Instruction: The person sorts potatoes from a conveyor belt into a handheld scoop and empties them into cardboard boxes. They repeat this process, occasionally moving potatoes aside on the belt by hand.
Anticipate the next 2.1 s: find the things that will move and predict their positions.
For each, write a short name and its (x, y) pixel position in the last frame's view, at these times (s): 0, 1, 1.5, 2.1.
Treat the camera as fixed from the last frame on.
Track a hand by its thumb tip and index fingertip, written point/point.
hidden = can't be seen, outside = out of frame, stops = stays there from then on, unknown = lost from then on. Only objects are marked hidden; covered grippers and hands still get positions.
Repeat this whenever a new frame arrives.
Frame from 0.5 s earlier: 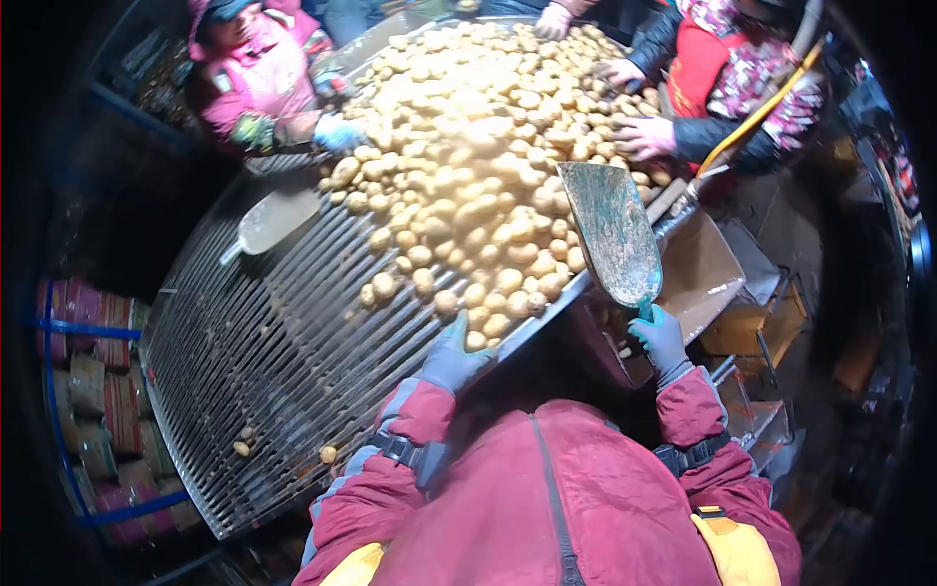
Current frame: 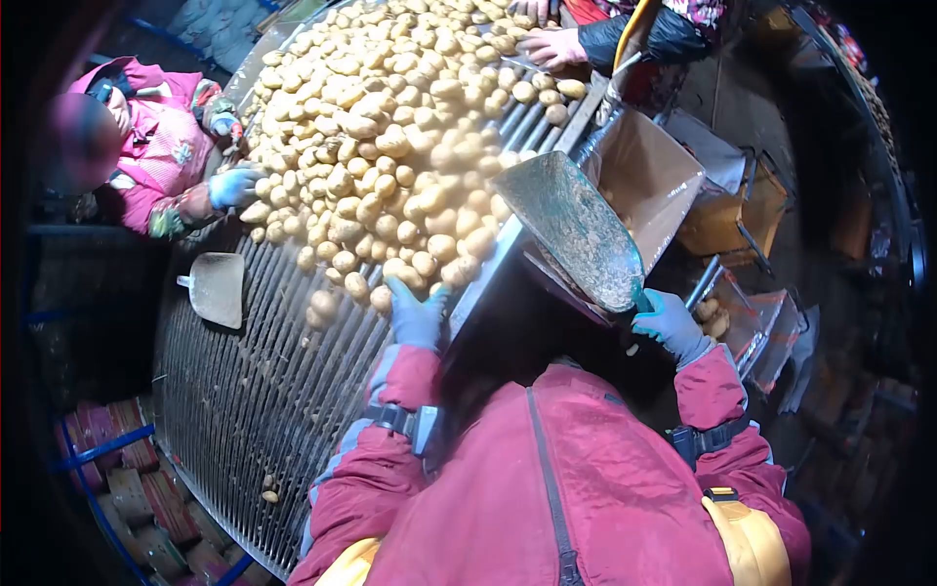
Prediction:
worn green scoop: (574, 231) (621, 415) (584, 362) hidden
left hand: (447, 288)/(393, 275) (473, 181)/(476, 144) (448, 359)/(431, 319) (440, 375)/(418, 334)
right hand: (634, 323)/(626, 307) (621, 460)/(619, 461) (590, 394)/(589, 391) (573, 334)/(580, 334)

